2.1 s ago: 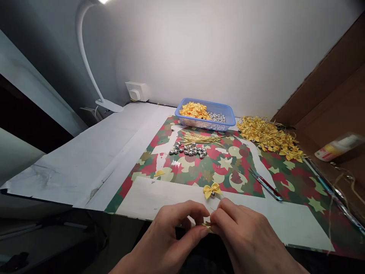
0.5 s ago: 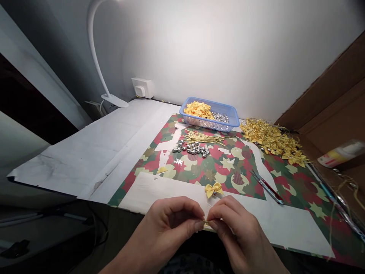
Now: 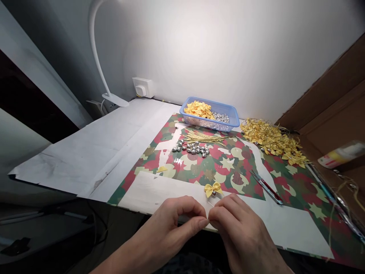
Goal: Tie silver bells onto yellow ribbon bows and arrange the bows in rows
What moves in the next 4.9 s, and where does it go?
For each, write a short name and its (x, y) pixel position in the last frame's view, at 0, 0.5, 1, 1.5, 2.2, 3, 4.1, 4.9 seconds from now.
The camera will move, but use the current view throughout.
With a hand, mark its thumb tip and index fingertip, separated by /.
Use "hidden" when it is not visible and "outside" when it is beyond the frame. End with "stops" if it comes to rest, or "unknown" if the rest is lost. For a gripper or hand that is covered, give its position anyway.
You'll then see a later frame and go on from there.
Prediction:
yellow ribbon bow with silver bell: (213, 190) (213, 190) (210, 196) (216, 192) (218, 201) (216, 201) (217, 203) (213, 205)
gold cord loop with thread: (208, 221) (215, 212) (208, 199) (217, 206) (215, 208) (214, 210) (208, 209) (207, 206)
left hand: (207, 217)/(206, 231) (213, 208)/(214, 221) (208, 192)/(208, 205) (215, 202)/(212, 219) (212, 204)/(216, 224) (204, 210)/(216, 224) (209, 211)/(218, 209) (215, 206)/(216, 205)
right hand: (219, 220)/(212, 229) (227, 204)/(220, 214) (218, 187)/(218, 198) (229, 188)/(225, 199) (225, 209)/(217, 210) (222, 211)/(221, 220) (221, 212)/(220, 220) (221, 210)/(216, 217)

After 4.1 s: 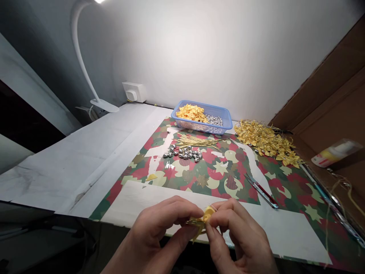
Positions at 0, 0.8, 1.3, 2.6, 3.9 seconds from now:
yellow ribbon bow with silver bell: (206, 216) (202, 218) (193, 217) (188, 215) (191, 215)
gold cord loop with thread: (197, 223) (196, 220) (196, 221) (189, 222) (192, 222)
left hand: (197, 225)/(207, 224) (204, 220)/(205, 219) (192, 216)/(187, 211) (185, 216)/(180, 209) (191, 214)/(185, 210)
right hand: (212, 225)/(210, 235) (211, 224)/(205, 233) (206, 235)/(200, 227) (206, 228)/(199, 233) (209, 228)/(201, 235)

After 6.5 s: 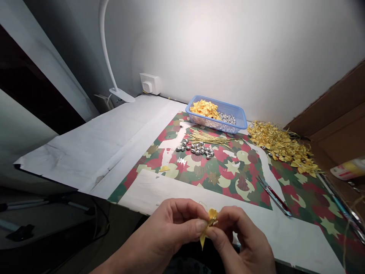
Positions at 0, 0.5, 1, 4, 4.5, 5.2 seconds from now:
yellow ribbon bow with silver bell: (210, 221) (207, 212) (200, 207) (122, 147) (131, 155) (190, 193)
gold cord loop with thread: (212, 221) (203, 214) (201, 211) (135, 153) (158, 175) (195, 209)
left hand: (211, 223)/(209, 223) (205, 213)/(201, 215) (200, 209)/(194, 211) (120, 154)/(101, 170) (118, 159)/(97, 186) (190, 197)/(170, 202)
right hand: (215, 224)/(219, 229) (217, 225)/(207, 229) (236, 196)/(232, 202) unknown

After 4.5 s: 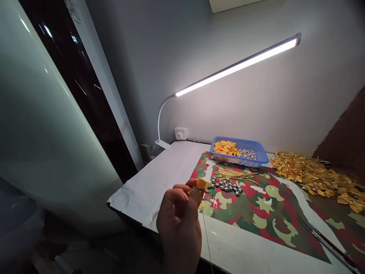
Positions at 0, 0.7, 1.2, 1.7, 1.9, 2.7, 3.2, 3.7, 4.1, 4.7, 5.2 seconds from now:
yellow ribbon bow with silver bell: (201, 186) (238, 210) (238, 213) (241, 221) (240, 220) (239, 219) (249, 235) (248, 235) (251, 234) (245, 229) (253, 246)
gold cord loop with thread: (217, 198) (243, 221) hidden hidden hidden hidden hidden (250, 239) (253, 239) (249, 236) (250, 255)
left hand: (197, 189)/(188, 204) (239, 213)/(227, 215) (238, 215)/(234, 220) (242, 224)/(239, 224) (242, 222)/(236, 223) (240, 226)/(240, 228) (250, 230)/(244, 231) (243, 236)/(246, 226) (245, 228)/(249, 233) (243, 221)/(242, 234) (246, 236)/(250, 250)

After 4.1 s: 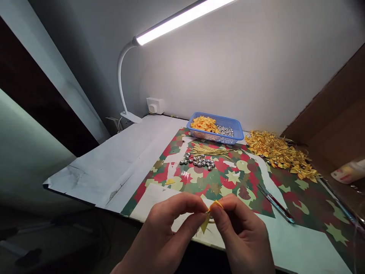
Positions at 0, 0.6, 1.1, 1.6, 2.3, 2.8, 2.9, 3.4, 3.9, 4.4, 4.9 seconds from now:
yellow ribbon bow with silver bell: (210, 214) (205, 209) (210, 224) (209, 225) (208, 220) (211, 220) (211, 220) (206, 215) (206, 213) (206, 213) (208, 217)
gold cord loop with thread: (210, 219) (208, 215) (206, 234) (207, 233) (208, 232) (211, 232) (210, 232) (205, 224) (205, 223) (205, 224) (205, 231)
left hand: (204, 209)/(207, 214) (203, 202)/(201, 214) (205, 216)/(206, 229) (208, 217)/(208, 230) (212, 215)/(208, 233) (213, 216)/(210, 226) (211, 215)/(209, 227) (205, 212)/(202, 224) (205, 206)/(202, 219) (206, 207)/(206, 217) (208, 210)/(211, 223)

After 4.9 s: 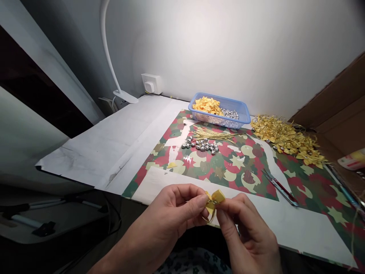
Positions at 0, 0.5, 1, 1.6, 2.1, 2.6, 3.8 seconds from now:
yellow ribbon bow with silver bell: (213, 202) (219, 200) (218, 202) (218, 200) (219, 199) (218, 199) (218, 208)
gold cord loop with thread: (209, 215) (212, 211) (214, 208) (217, 207) (220, 207) (218, 205) (217, 217)
left hand: (212, 194)/(216, 208) (216, 201)/(218, 206) (217, 210)/(214, 209) (219, 202)/(217, 206) (222, 203)/(218, 208) (218, 202)/(214, 207) (221, 212)/(214, 218)
right hand: (220, 210)/(214, 214) (223, 210)/(219, 217) (222, 211)/(217, 215) (223, 209)/(221, 219) (230, 208)/(223, 211) (228, 206)/(218, 205) (228, 209)/(220, 215)

